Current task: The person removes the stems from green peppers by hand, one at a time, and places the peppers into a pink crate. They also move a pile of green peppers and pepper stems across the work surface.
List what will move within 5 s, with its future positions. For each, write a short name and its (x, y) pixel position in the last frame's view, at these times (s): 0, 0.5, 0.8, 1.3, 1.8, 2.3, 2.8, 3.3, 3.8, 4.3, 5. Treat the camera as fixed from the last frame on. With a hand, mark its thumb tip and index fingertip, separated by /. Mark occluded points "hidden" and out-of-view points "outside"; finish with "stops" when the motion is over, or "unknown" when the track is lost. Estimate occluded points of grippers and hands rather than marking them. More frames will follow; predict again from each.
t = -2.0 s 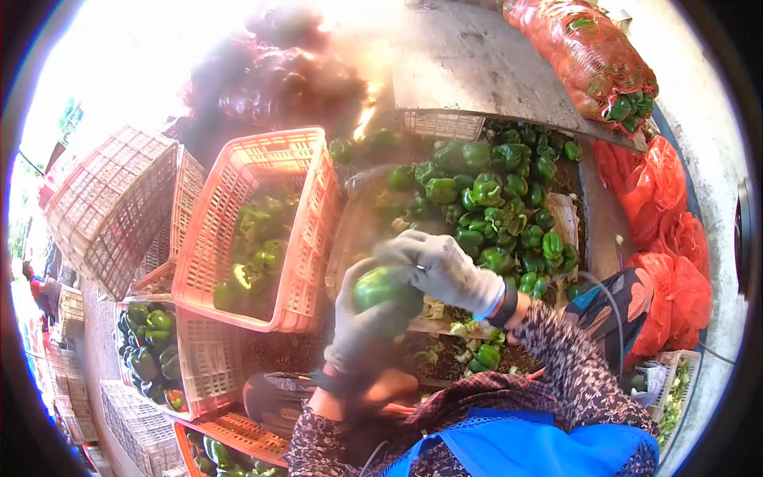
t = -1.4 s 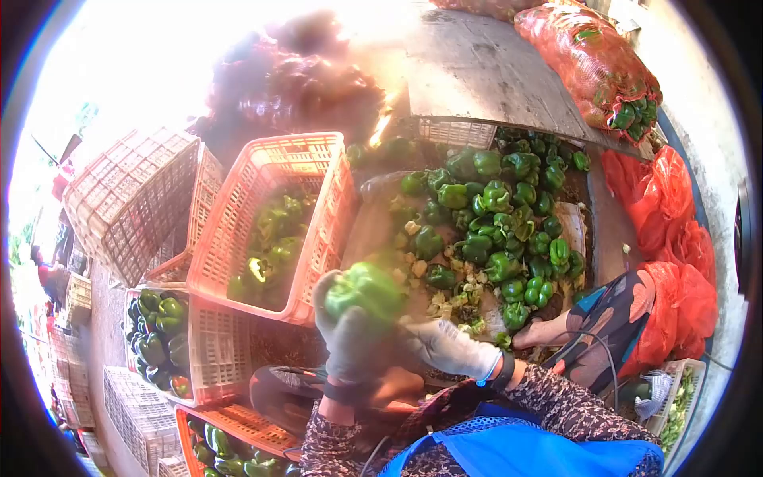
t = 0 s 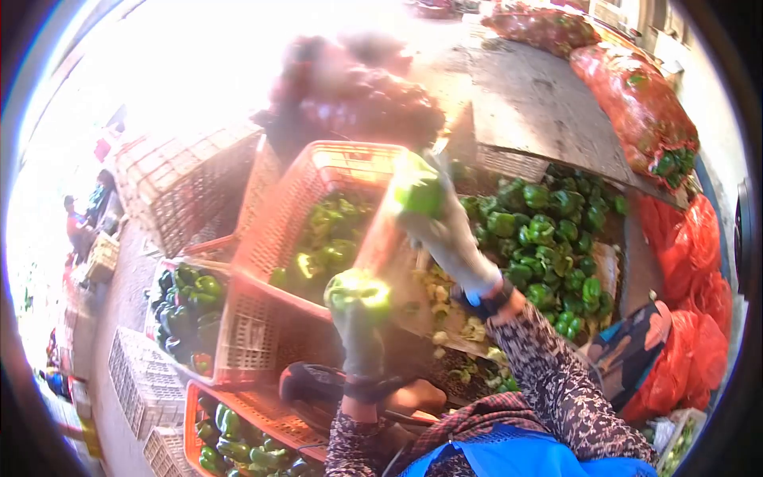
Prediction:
green bell pepper: (359, 295) (373, 298) (365, 312) (371, 300) hidden hidden hidden hidden hidden hidden hidden
green bell pepper: hidden hidden hidden hidden hidden hidden (452, 277) (456, 322) (440, 310) (403, 308) (445, 329)
left hand: (355, 299)/(347, 277) (388, 317)/(342, 274) (373, 321)/(361, 291) (353, 299)/(366, 277) (330, 263)/(346, 257) (355, 261)/(372, 256) (418, 280)/(427, 269) (454, 337)/(446, 287) (455, 323)/(421, 282) (382, 307)/(387, 288) (438, 328)/(435, 315)
right hand: (405, 215)/(421, 177) (383, 304)/(373, 272) (380, 325)/(374, 292) (437, 286)/(433, 263) (456, 312)/(456, 284) (477, 313)/(475, 284) (460, 286)/(448, 265) (462, 356)/(450, 280) (461, 337)/(452, 329) (429, 355)/(424, 356) (441, 345)/(440, 309)

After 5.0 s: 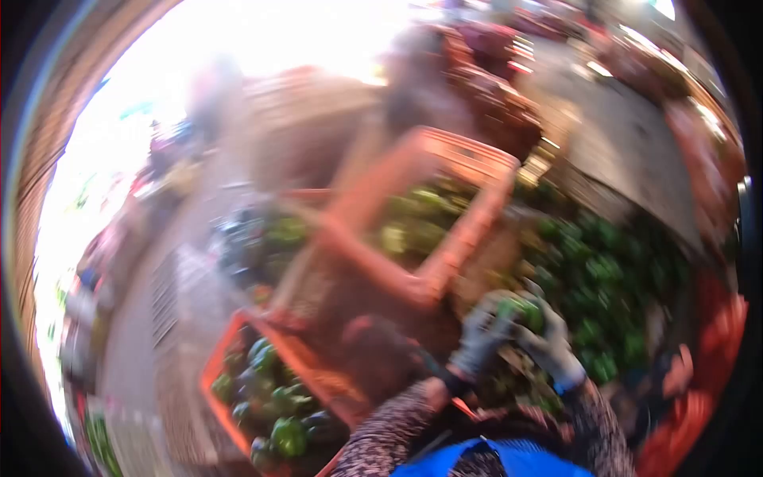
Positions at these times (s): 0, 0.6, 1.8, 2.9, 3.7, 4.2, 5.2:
green bell pepper: (577, 306) (577, 306) (577, 306) (593, 279) (537, 278) (515, 329) hidden
left hand: (515, 312)/(515, 301) (484, 280)/(499, 276) (560, 316)/(563, 309) (569, 250)/(566, 260) (553, 258)/(547, 249) (542, 327)/(544, 312) (470, 195)/(471, 198)
right hand: (513, 328)/(520, 297) (544, 306)/(518, 302) (565, 314)/(570, 295) (604, 286)/(615, 266) (551, 287)/(556, 269) (526, 330)/(529, 328) (566, 285)/(564, 270)

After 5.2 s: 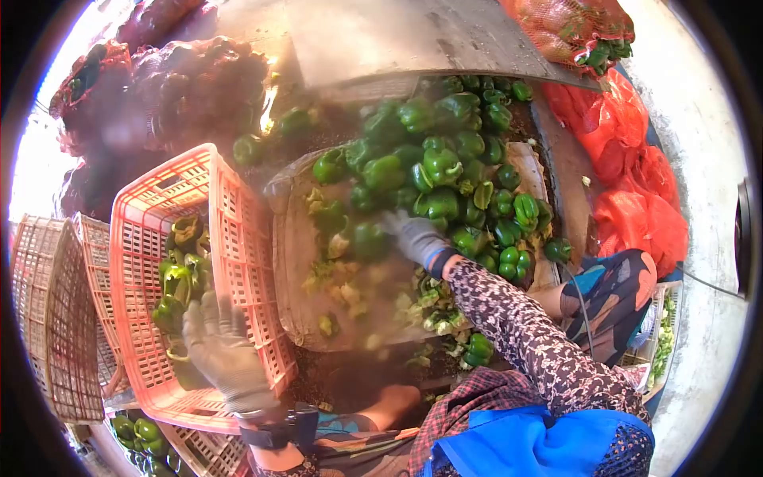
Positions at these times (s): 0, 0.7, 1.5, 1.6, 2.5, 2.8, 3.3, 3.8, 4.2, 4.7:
green bell pepper: (370, 242) (383, 235) (366, 316) (378, 326) (464, 421) (470, 422) (512, 406) (422, 415) (423, 389) (391, 365)
small knife: hidden hidden hidden hidden hidden hidden hidden hidden (462, 426) (430, 352)
left hand: (184, 314)/(194, 297) (392, 249)/(371, 220) (348, 342)/(370, 299) (355, 351)/(380, 307) (520, 471)/(431, 461) outside/(456, 438) (548, 440)/(527, 400) (401, 454)/(418, 418) (399, 449)/(375, 413) (358, 413)/(378, 386)
right hand: (402, 236)/(385, 218) (396, 242)/(392, 238) (408, 352)/(373, 273) (430, 370)/(398, 299) (516, 447)/(508, 432) (519, 429)/(524, 389) (541, 437)/(522, 401) (551, 404)/(517, 376) (455, 444)/(466, 402) (405, 404)/(401, 339)

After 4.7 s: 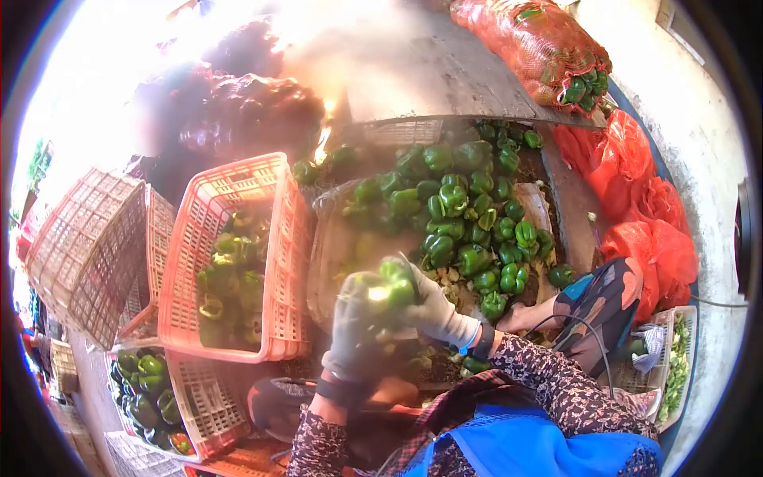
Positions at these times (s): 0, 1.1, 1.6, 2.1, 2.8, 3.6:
green bell pepper: (473, 260) (436, 249) (389, 269) (393, 304) (443, 343) (448, 388)
small knife: (408, 265) hidden (442, 245) hidden hidden hidden
left hand: (350, 287)/(370, 286) (424, 270)/(409, 245) (408, 285)/(363, 241) (409, 329)/(373, 278) (466, 375)/(437, 312) (463, 418)/(446, 350)
right hand: (387, 306)/(390, 255) (439, 250)/(456, 229) (436, 265)/(435, 252) (434, 339)/(427, 330) (464, 379)/(456, 325) (467, 412)/(455, 354)

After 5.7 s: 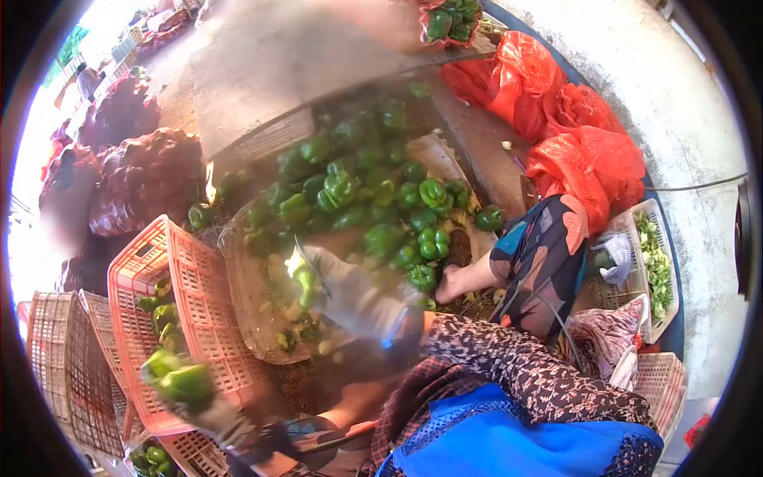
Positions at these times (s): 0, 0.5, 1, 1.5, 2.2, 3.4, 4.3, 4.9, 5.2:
green bell pepper: (384, 241) (376, 237) (271, 307) (275, 356) (374, 364) (251, 364) (193, 363) (187, 401) (187, 401)
green bell pepper: (408, 256) (408, 256) (408, 256) (408, 256) (408, 256) (408, 256) (408, 256) (395, 258) (336, 269)
small knife: (305, 258) (296, 268) (287, 278) hidden hidden (225, 357) (276, 265) hidden hidden
left hand: (173, 386)/(167, 368) (245, 299)/(236, 286) (260, 326)/(259, 299) (244, 381)/(253, 348) (387, 391)/(354, 347) (229, 393)/(205, 377) (191, 376)/(189, 349) (286, 299)/(295, 292) (298, 304)/(311, 286)
right hand: (303, 299)/(294, 259) (377, 247)/(388, 219) (302, 321)/(289, 274) (343, 353)/(351, 342) (387, 390)/(356, 342) (239, 392)/(230, 374) (286, 301)/(279, 292) (399, 266)/(393, 246) (351, 280)/(340, 247)

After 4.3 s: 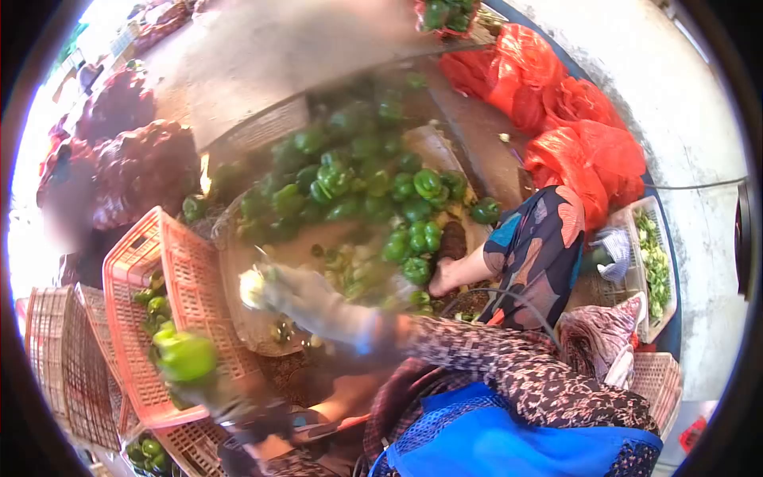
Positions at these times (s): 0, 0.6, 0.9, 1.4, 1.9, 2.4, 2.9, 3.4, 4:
green bell pepper: (185, 355) (180, 394) stops
green bell pepper: (397, 247) (388, 250) (326, 261) (273, 343) (294, 342) (362, 379) (319, 384) (206, 369) (285, 370)
left hand: (180, 369)/(178, 342) (274, 291)/(284, 284) (285, 296)/(300, 278) (246, 355)/(247, 331) (274, 351)/(254, 325) (348, 382)/(347, 349) (290, 398)/(297, 365) (195, 390)/(194, 360) (269, 374)/(267, 365)
right hand: (272, 294)/(266, 284) (392, 258)/(386, 238) (340, 271)/(330, 238) (308, 367)/(308, 356) (319, 345)/(307, 309) (369, 382)/(341, 353) (303, 387)/(290, 378) (210, 396)/(184, 339) (259, 346)/(266, 365)

